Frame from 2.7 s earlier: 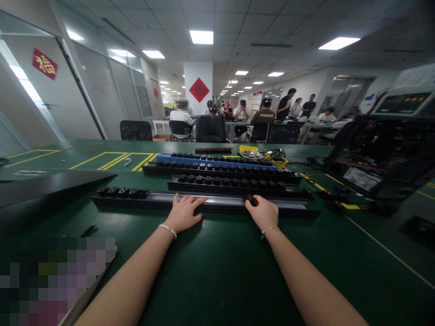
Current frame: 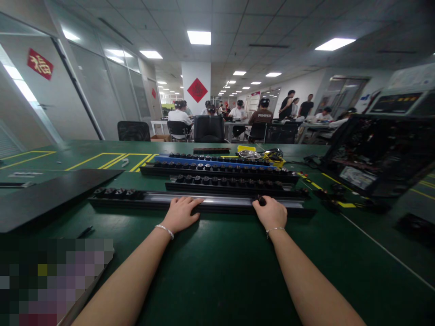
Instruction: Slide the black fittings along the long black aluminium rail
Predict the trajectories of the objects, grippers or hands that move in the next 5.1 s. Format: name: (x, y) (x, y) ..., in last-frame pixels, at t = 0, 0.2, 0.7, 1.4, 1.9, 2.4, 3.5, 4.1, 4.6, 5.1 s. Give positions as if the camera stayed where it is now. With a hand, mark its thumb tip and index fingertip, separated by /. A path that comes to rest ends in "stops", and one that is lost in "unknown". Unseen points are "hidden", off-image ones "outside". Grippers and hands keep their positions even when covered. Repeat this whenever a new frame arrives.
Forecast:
small black fitting: (261, 200) (261, 200) (264, 200) (267, 201) (274, 200) (282, 201) (289, 202) (297, 202) (302, 203) (308, 204)
right hand: (258, 200)/(260, 203) (258, 201)/(260, 204) (260, 200)/(262, 204) (263, 200)/(265, 204) (269, 201)/(272, 204) (277, 201)/(279, 205) (285, 202)/(288, 202) (291, 202)/(298, 202) (296, 202)/(302, 203) (300, 202)/(307, 203)

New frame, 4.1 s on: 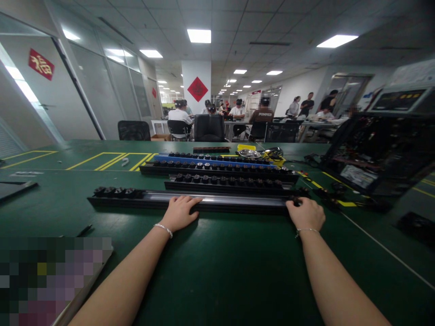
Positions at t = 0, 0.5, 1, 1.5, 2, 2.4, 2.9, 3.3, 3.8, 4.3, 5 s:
small black fitting: (297, 201) (302, 202) (307, 203) (312, 204) (315, 205) (318, 205) (322, 204) (335, 207) (335, 206) (336, 204) hidden
left hand: (196, 212)/(202, 199) (197, 212)/(202, 199) (196, 212)/(201, 196) (196, 212)/(201, 197) (196, 212)/(201, 197) (195, 212)/(201, 197) (196, 213)/(200, 197) (195, 213)/(201, 197) (195, 213)/(200, 198) (184, 195)/(183, 188) (139, 193)/(125, 192)
right hand: (291, 201)/(297, 201) (295, 201)/(302, 202) (300, 201)/(307, 202) (305, 202)/(311, 203) (307, 202)/(314, 203) (309, 202)/(316, 204) (314, 202)/(321, 205) (326, 205)/(333, 208) (325, 205)/(333, 208) (326, 202)/(334, 206) (327, 209)/(326, 211)

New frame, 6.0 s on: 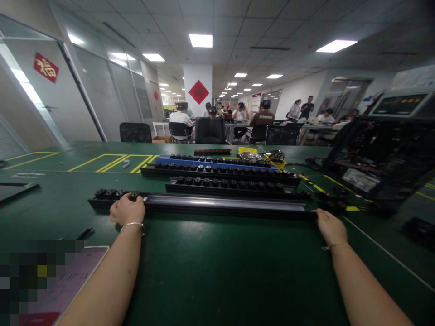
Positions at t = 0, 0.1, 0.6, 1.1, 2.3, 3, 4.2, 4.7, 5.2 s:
small black fitting: (135, 196) (135, 196) (139, 196) (142, 196) (149, 197) (154, 195) (160, 196) (163, 196) (164, 196)
left hand: (140, 196)/(133, 195) (140, 196)/(133, 195) (145, 196)/(137, 195) (148, 196)/(140, 195) (155, 196)/(147, 195) (158, 197)/(151, 196) (163, 197)/(157, 196) (166, 197)/(161, 197) (168, 197)/(162, 197)

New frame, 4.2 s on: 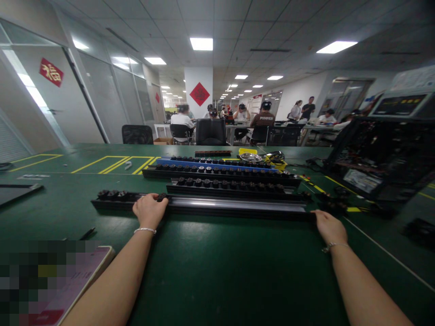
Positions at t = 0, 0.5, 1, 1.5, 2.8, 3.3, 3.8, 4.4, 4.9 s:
small black fitting: (161, 197) (164, 198) (165, 197) (168, 197) (169, 198) (174, 198) (175, 198) (178, 198) (183, 198)
left hand: (165, 198)/(158, 197) (168, 198)/(162, 198) (169, 199)/(163, 198) (171, 199)/(166, 198) (172, 198)/(165, 197) (177, 199)/(172, 199) (177, 199)/(171, 198) (180, 199)/(175, 199) (182, 200)/(179, 199)

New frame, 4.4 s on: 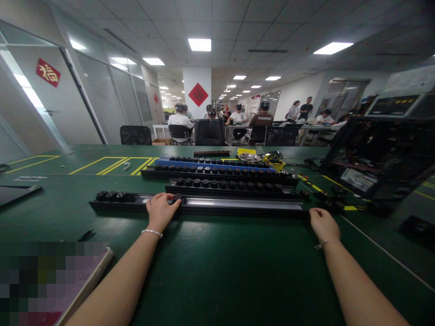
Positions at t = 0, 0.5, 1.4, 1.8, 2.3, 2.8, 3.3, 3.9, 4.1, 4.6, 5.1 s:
small black fitting: (177, 198) (182, 198) (189, 199) (192, 199) (194, 199) (198, 199) (200, 200) (203, 200) stops
left hand: (179, 199)/(174, 199) (181, 200)/(178, 199) (182, 203)/(183, 200) (183, 205)/(186, 200) (184, 208)/(189, 200) (187, 210)/(192, 201) (190, 212)/(194, 201) (193, 215)/(197, 202) (194, 216)/(199, 201) stops
right hand: (311, 210)/(310, 212) (310, 210)/(309, 212) (311, 210)/(309, 211) (311, 210)/(309, 211) (311, 210)/(309, 211) (311, 210)/(310, 211) (310, 211)/(309, 211) (308, 207)/(312, 206) (291, 204)/(293, 198) (226, 209)/(224, 204) (220, 216)/(217, 205)

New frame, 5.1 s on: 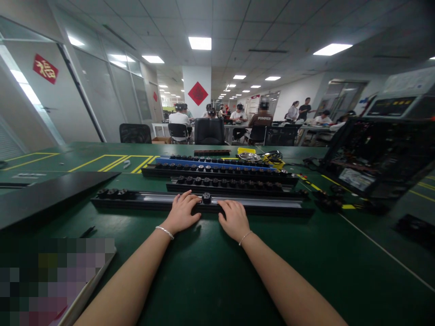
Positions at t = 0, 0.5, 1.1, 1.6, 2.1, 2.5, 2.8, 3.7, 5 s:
small black fitting: (207, 197) (209, 198) (212, 198) (216, 198) (219, 198) (220, 198) (223, 198) (228, 199) (229, 198)

